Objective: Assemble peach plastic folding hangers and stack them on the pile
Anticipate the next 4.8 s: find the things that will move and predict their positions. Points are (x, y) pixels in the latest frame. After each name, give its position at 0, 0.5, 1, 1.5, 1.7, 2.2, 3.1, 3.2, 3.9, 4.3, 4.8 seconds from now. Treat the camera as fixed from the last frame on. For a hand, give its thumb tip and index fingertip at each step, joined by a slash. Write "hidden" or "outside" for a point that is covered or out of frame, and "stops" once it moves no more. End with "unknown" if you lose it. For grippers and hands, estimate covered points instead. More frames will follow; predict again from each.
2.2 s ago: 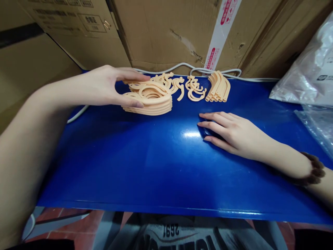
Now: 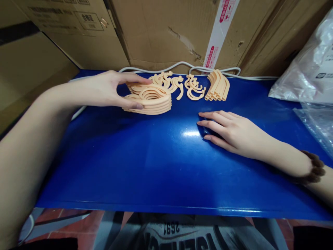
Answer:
peach plastic hanger hook: (196, 97) (196, 97) (196, 97) (196, 97) (196, 97) (194, 96) (199, 112) (199, 118) (202, 123) (208, 117) (207, 116)
left hand: (145, 106)/(147, 82) (144, 107)/(147, 81) (184, 129)/(197, 111) (187, 138)/(194, 124) (187, 137)/(194, 124) (186, 137)/(193, 124) (187, 137)/(192, 125) (186, 134)/(185, 128) (186, 126)/(190, 118) (189, 131)/(195, 122) (188, 128)/(194, 120)
right hand: (206, 137)/(198, 125) (206, 137)/(198, 125) (206, 136)/(200, 122) (210, 121)/(206, 114) (211, 105)/(207, 101) (193, 87)/(200, 87) (206, 118)/(208, 118) (207, 126)/(209, 124) (212, 125)/(206, 123) (237, 88)/(237, 83) (234, 97)/(230, 95)

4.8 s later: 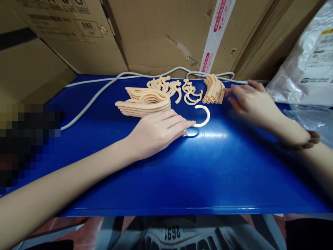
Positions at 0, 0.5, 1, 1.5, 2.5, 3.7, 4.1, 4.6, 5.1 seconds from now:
peach plastic hanger hook: (206, 119) (205, 119) (206, 115) (203, 109) (211, 107) (215, 104) (215, 105) (215, 106) (214, 109)
peach curved hanger arm: (223, 94) (222, 119) (194, 134) (187, 135) (189, 138) (186, 131) (187, 132) stops
left hand: (187, 131)/(193, 123) (186, 131)/(194, 123) (187, 130)/(194, 118) (186, 127)/(194, 112) (190, 140)/(198, 130) (189, 133)/(192, 129) (189, 135)/(194, 127) (189, 137)/(194, 125) (190, 138)/(196, 126)
right hand: (229, 100)/(225, 98) (233, 106)/(223, 102) (204, 132)/(204, 130) (202, 133)/(189, 118) (207, 116)/(204, 110) (209, 118)/(205, 115) (208, 120)/(205, 116) (209, 122)/(205, 118) (209, 123)/(204, 121)

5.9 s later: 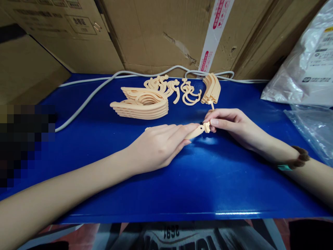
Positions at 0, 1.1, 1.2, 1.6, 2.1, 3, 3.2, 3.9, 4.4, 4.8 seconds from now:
peach curved hanger arm: (185, 138) (185, 137) (185, 137) (177, 135) (176, 134) (178, 140) (179, 140) (179, 141) (179, 143) (180, 146)
left hand: (189, 142)/(196, 127) (187, 141)/(196, 127) (187, 141)/(196, 127) (183, 139)/(195, 126) (185, 139)/(195, 128) (187, 141)/(195, 129) (188, 142)/(194, 132) (184, 141)/(194, 132) (185, 145)/(196, 133) (197, 140)/(196, 137)
right hand: (207, 123)/(204, 125) (207, 124)/(206, 128) (207, 124)/(206, 129) (206, 126)/(207, 132) (207, 128)/(209, 131) (210, 127)/(208, 129) (210, 128)/(210, 131) (205, 129)/(207, 134) (203, 130)/(202, 132) (215, 105)/(212, 90)

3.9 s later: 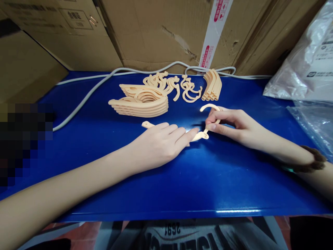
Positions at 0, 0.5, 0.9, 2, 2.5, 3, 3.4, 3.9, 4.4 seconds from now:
peach plastic hanger hook: (214, 110) (214, 109) (208, 106) (200, 103) (201, 103) (199, 103) (196, 103) (195, 102) (198, 102)
peach curved hanger arm: (180, 139) (180, 141) (180, 144) (174, 142) stops
peach curved hanger arm: hidden (220, 85) (220, 85) (219, 83) (227, 74) (235, 104) (219, 117) (216, 131) (212, 132)
left hand: (185, 139)/(195, 129) (185, 143)/(196, 131) (198, 138)/(196, 135) (199, 122)/(195, 128) (198, 123)/(194, 128) (198, 121)/(195, 125) (198, 119)/(194, 123) (200, 115)/(192, 123) (198, 118)/(195, 124)
right hand: (206, 127)/(208, 132) (204, 127)/(204, 130) (217, 101)/(213, 86) (216, 80)/(223, 82) (226, 73)/(232, 68) (230, 91)/(218, 96) (215, 122)/(204, 123) (206, 137)/(213, 136) (206, 138)/(204, 136)

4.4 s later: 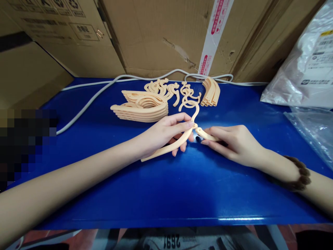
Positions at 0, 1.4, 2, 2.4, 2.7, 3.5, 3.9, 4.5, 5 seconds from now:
peach curved hanger arm: (210, 137) (205, 137) stops
left hand: (197, 123)/(194, 129) (197, 130)/(201, 129) (197, 129)/(199, 129) (196, 129)/(199, 128) (197, 129)/(202, 129) (195, 127)/(202, 129) (196, 128)/(202, 129) (196, 128)/(203, 132) (197, 129)/(201, 138)
right hand: (205, 143)/(202, 141) (205, 141)/(197, 131) (205, 142)/(198, 133) (204, 142)/(198, 133) (205, 142)/(199, 134) (202, 143)/(204, 145) stops

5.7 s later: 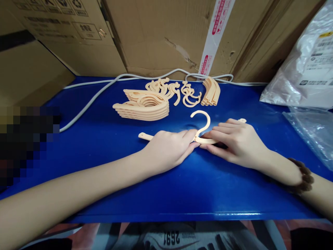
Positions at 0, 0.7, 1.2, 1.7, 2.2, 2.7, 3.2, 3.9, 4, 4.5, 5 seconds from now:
peach plastic hanger hook: (207, 119) (206, 119) (206, 119) (205, 119) (201, 122) (203, 119) (205, 122) stops
peach curved hanger arm: (166, 142) (167, 142) (166, 141) (167, 142) (170, 143) (198, 151) (202, 142) (204, 139) (204, 139) (199, 140) (200, 139)
peach curved hanger arm: (217, 138) (215, 129) (214, 126) (211, 120) (205, 124) (206, 115) (206, 114) (204, 118) stops
left hand: (195, 143)/(192, 136) (194, 142)/(186, 140) (194, 142)/(186, 141) (194, 142)/(185, 141) (199, 148)/(188, 144) (201, 154)/(191, 152) (198, 142)/(190, 139) (193, 139)/(194, 137) (193, 139)/(195, 138) (185, 99)/(182, 97) (193, 85)/(172, 82)
right hand: (204, 145)/(204, 141) (203, 141)/(210, 124) (204, 140)/(208, 118) (204, 142)/(203, 126) (205, 144)/(201, 130) (214, 128)/(209, 128) (217, 122)/(211, 123) (216, 120)/(211, 123) (216, 121)/(211, 123) (206, 139)/(197, 129) (205, 143)/(199, 140)

